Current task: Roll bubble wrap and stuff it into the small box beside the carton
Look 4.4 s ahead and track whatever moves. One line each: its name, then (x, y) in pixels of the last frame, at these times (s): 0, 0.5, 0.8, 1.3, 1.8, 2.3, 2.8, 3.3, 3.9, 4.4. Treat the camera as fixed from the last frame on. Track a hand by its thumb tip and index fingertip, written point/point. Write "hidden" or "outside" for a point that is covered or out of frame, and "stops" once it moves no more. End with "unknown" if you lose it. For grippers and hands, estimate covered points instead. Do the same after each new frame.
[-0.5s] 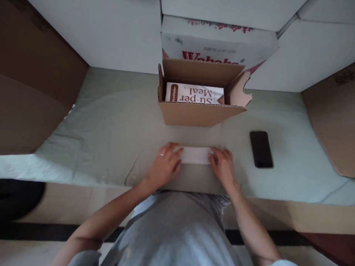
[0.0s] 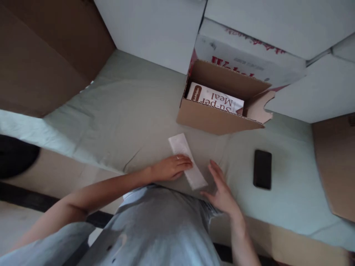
bubble wrap sheet: (187, 161) (186, 158) (185, 155) (185, 156) (185, 150) (182, 150) (211, 170) (285, 95) (249, 118) (246, 117)
left hand: (184, 171)/(194, 167) (179, 180)/(185, 173) (180, 163)/(183, 150) (182, 175)/(186, 158) (181, 146)/(182, 139) (184, 156)/(183, 142) (211, 183)/(222, 149) (217, 127)/(222, 114) (206, 135)/(210, 129) (205, 134)/(210, 128)
right hand: (202, 186)/(207, 166) (189, 179)/(184, 173) (187, 174)/(189, 162) (191, 170)/(185, 158) (189, 162)/(187, 149) (186, 164)/(187, 154) (222, 178)/(219, 164) (277, 113)/(287, 105) (247, 121)/(251, 126) (262, 124)/(251, 119)

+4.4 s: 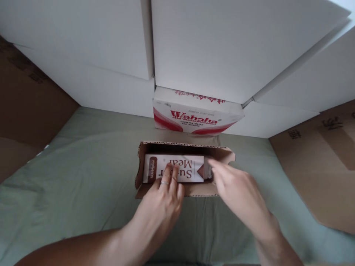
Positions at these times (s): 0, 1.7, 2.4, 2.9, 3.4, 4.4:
bubble wrap sheet: (207, 168) (220, 193) stops
small open brown cardboard box: (183, 169) (185, 187) (186, 181) (187, 184) (186, 184) (187, 175)
left hand: (174, 194)/(179, 181) (130, 214)/(145, 197) unknown
right hand: (222, 172)/(213, 166) (245, 238)/(222, 191) (238, 219)/(224, 183) (233, 220)/(233, 188) (230, 218)/(237, 192) (230, 201)/(234, 180)

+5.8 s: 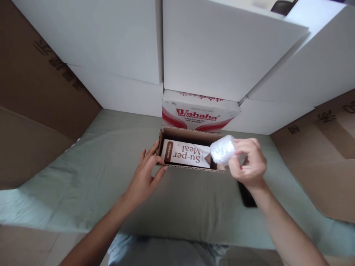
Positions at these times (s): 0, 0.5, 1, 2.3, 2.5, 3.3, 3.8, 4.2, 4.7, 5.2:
bubble wrap sheet: (223, 150) (219, 181) (201, 190) (181, 201) (181, 202) (180, 200) (181, 196) (182, 188) stops
left hand: (163, 166)/(163, 166) (162, 163)/(162, 153) (190, 213)/(187, 179) (160, 189)/(158, 174) (171, 195)/(180, 183) (166, 196)/(173, 188) (163, 214)/(171, 209) (164, 197)/(168, 190) (162, 190)/(163, 179) (161, 204)/(169, 189)
right hand: (234, 156)/(236, 156) (237, 200)/(246, 187) (191, 197)/(185, 196) (198, 197)/(209, 183) (186, 199)/(187, 183) (193, 194)/(194, 179) (198, 217)/(194, 197) (203, 205)/(207, 192) (200, 200)/(196, 194) (195, 207)/(198, 193)

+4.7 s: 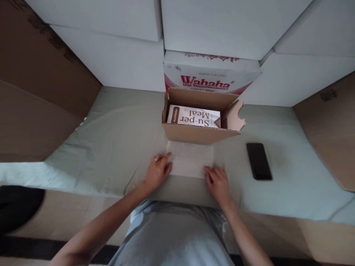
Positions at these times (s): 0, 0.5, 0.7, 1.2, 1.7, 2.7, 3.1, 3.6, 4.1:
bubble wrap sheet: (190, 160) (190, 159) (189, 161) (190, 159) (188, 159) (187, 172) (190, 167) (187, 168) (190, 166)
left hand: (170, 164)/(171, 154) (170, 176)/(177, 163) (169, 168)/(175, 162) (168, 158)/(168, 147) (169, 158)/(173, 150) (186, 190)/(192, 182) (186, 175)/(189, 168) (181, 166)/(183, 157) (180, 173)/(185, 160)
right hand: (208, 173)/(204, 168) (203, 178)/(206, 166) (211, 177)/(207, 170) (211, 165)/(215, 154) (209, 164)/(206, 153) (202, 191)/(194, 187) (198, 176)/(196, 165) (199, 183)/(187, 167) (196, 173)/(196, 156)

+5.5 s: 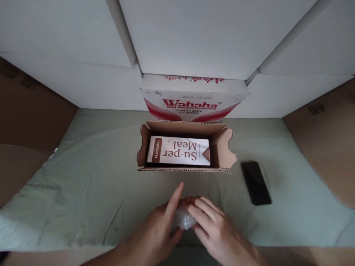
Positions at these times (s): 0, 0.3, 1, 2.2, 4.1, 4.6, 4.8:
bubble wrap sheet: (185, 217) (285, 170) (214, 150) (211, 159) stops
small open brown cardboard box: (185, 148) (185, 148) (185, 148) (185, 148) (151, 175) (171, 164) (177, 159)
left hand: (178, 228)/(181, 186) (191, 229)/(198, 182) (175, 193)/(189, 178) (174, 189)/(183, 179) (140, 201)/(139, 187) (142, 189)/(143, 175) (144, 184)/(143, 167)
right hand: (199, 218)/(182, 207) (288, 176)/(332, 149) (217, 155)/(224, 165) (220, 164)/(218, 171) unknown

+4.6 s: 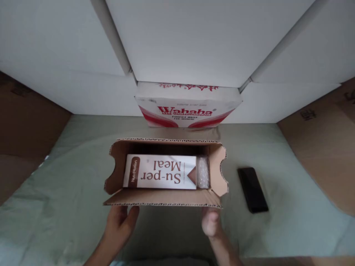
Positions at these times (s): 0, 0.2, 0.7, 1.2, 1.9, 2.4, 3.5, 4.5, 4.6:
bubble wrap sheet: (203, 172) (203, 172) (203, 172) (203, 169) (236, 186) hidden (177, 221) (176, 209) (177, 209)
small open brown cardboard box: (168, 173) (173, 167) (176, 157) (181, 147) stops
left hand: (137, 199)/(139, 184) (139, 194)/(139, 175) (142, 189)/(138, 170) (137, 201)/(115, 186) (184, 184)/(188, 181) (184, 182)/(197, 172) (162, 208)/(160, 196) (160, 208)/(171, 195) (167, 207)/(174, 192)

